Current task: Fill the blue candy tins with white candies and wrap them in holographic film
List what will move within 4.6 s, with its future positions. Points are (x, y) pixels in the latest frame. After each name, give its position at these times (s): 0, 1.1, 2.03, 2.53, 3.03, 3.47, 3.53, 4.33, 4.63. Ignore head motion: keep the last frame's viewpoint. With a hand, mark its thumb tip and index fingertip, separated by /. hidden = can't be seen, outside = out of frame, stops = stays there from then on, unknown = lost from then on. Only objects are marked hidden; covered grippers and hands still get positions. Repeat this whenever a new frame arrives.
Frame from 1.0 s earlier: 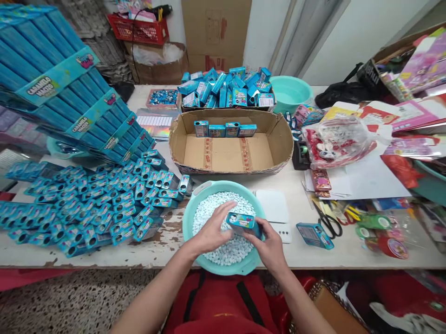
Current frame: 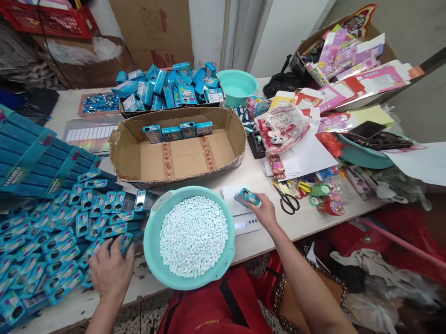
blue candy tin: (247, 198) (246, 197) (214, 230) (149, 262) (125, 262) (120, 265) stops
blue candy tin: (204, 128) (204, 128) (204, 128) (204, 128) (200, 131) (203, 137) (208, 141) (266, 206) (248, 218)
left hand: (132, 242)/(122, 234) (175, 225)/(176, 221) (197, 233)/(203, 227) (144, 272)/(144, 255) (125, 270)/(116, 269) unknown
right hand: (246, 199)/(251, 194) (261, 212)/(264, 203) (209, 236)/(209, 223) (173, 253)/(173, 224) (200, 133)/(198, 123) (203, 143)/(205, 138) (205, 147)/(207, 141) (269, 211)/(276, 205) (254, 221)/(260, 206)

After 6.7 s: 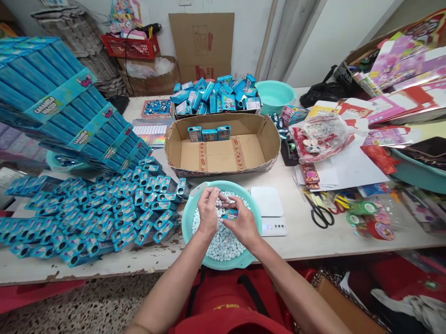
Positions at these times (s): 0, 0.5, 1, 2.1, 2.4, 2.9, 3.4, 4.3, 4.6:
blue candy tin: (229, 214) (230, 214) (243, 212) (231, 219) (231, 217) (232, 215) (232, 218) (256, 205) (279, 196)
left hand: (217, 188)/(218, 193) (219, 191)/(226, 201) (213, 188)/(219, 197) (218, 194)/(219, 197) (220, 192)/(217, 195) (226, 190)/(224, 199) (225, 189)/(224, 202) (238, 225)/(235, 213) (233, 218)/(231, 218)
right hand: (226, 218)/(226, 199) (224, 218)/(229, 198) (237, 217)/(245, 199) (226, 222)/(226, 205) (225, 221)/(227, 203) (225, 220)/(227, 202) (228, 220)/(228, 203) (254, 205)/(262, 194) (275, 194)/(281, 188)

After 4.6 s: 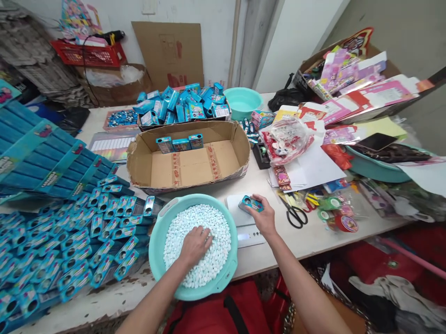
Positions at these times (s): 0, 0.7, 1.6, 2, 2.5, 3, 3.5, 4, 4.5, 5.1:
blue candy tin: (196, 141) (196, 141) (289, 176) (306, 221) (217, 244) (206, 244) (205, 242) (204, 240) (206, 238) (217, 239)
left hand: (209, 234)/(208, 233) (200, 233)/(201, 234) (220, 236)/(218, 221) (206, 231)/(206, 231) (191, 216)/(193, 218) (190, 213)/(191, 217) (187, 210)/(191, 223) (189, 213)/(191, 221) (190, 217)/(196, 218) (211, 236)/(211, 233)
right hand: (246, 204)/(253, 196) (201, 146)/(200, 134) (303, 179)/(296, 173) (309, 231)/(315, 223) (208, 248)/(215, 236) (202, 247)/(204, 237) (199, 247)/(203, 237) (199, 245)/(202, 234) (199, 244)/(204, 233) (212, 243)/(217, 232)

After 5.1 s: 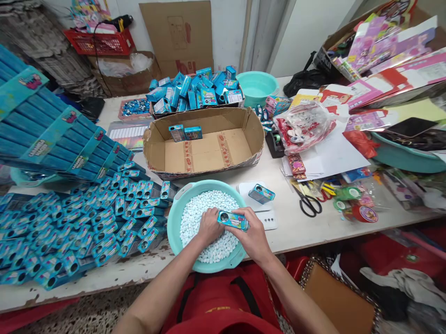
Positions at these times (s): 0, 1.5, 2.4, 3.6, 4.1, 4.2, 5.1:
blue candy tin: (232, 220) (221, 225) (256, 233) (228, 218) (249, 223) (271, 227) (253, 207)
left hand: (223, 219)/(223, 217) (207, 197)/(206, 202) unknown
right hand: (227, 223)/(231, 214) (217, 227)/(218, 218) (253, 240)/(259, 226) (227, 222)/(229, 212) (247, 229)/(253, 218) (269, 230)/(274, 220) (254, 213)/(257, 201)

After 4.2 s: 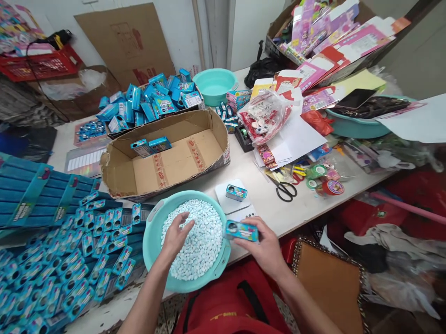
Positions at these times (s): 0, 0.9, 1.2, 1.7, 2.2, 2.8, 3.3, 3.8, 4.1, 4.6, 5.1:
blue candy tin: (241, 231) (223, 214) (206, 224) (225, 213) (237, 194) (236, 193) (236, 193) (216, 206) (206, 215) (215, 206) (235, 194)
left hand: (194, 219)/(191, 213) (200, 206)/(208, 197) (170, 207)/(186, 209) (181, 213)/(186, 218) (187, 219)/(190, 221) (194, 216)/(195, 218) (200, 213)/(201, 214) (184, 200)/(197, 200) (187, 205)/(194, 205) (188, 206)/(192, 208) (184, 212)/(185, 211)
right hand: (237, 236)/(242, 223) (222, 221)/(224, 207) (203, 230)/(205, 218) (222, 217)/(225, 207) (233, 198)/(239, 190) (264, 216)/(268, 212) (257, 214)/(261, 207) (214, 210)/(215, 200) (206, 218)/(204, 211) (215, 212)/(220, 201) (235, 198)/(241, 189)

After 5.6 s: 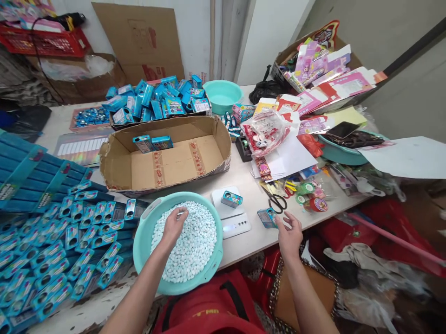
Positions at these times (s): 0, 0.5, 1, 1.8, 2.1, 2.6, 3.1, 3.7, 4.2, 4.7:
blue candy tin: (268, 218) (268, 218) (271, 217) (232, 202) (232, 202) (232, 202) (231, 196) outside outside (50, 322)
blue candy tin: (231, 199) (231, 199) (224, 196) (115, 287) (114, 287) (114, 287) (114, 287) (114, 287) hidden hidden
blue candy tin: (162, 143) (162, 143) (162, 143) (162, 143) (162, 143) (162, 143) (162, 143) (162, 143) (157, 146) (181, 160)
left hand: (188, 209)/(188, 208) (218, 196)/(215, 185) (222, 203)/(221, 193) (118, 288)/(106, 282) (122, 285)/(109, 274) (173, 245)/(175, 240) (178, 239)/(175, 223) outside unknown
right hand: (278, 215)/(284, 211) (284, 226)/(288, 224) (266, 218)/(274, 217) (256, 210)/(259, 204) (266, 216)/(266, 212) (252, 204)/(250, 200) (226, 202)/(233, 193) (167, 190)/(171, 180) (158, 149)/(154, 140) (175, 167)/(176, 161)

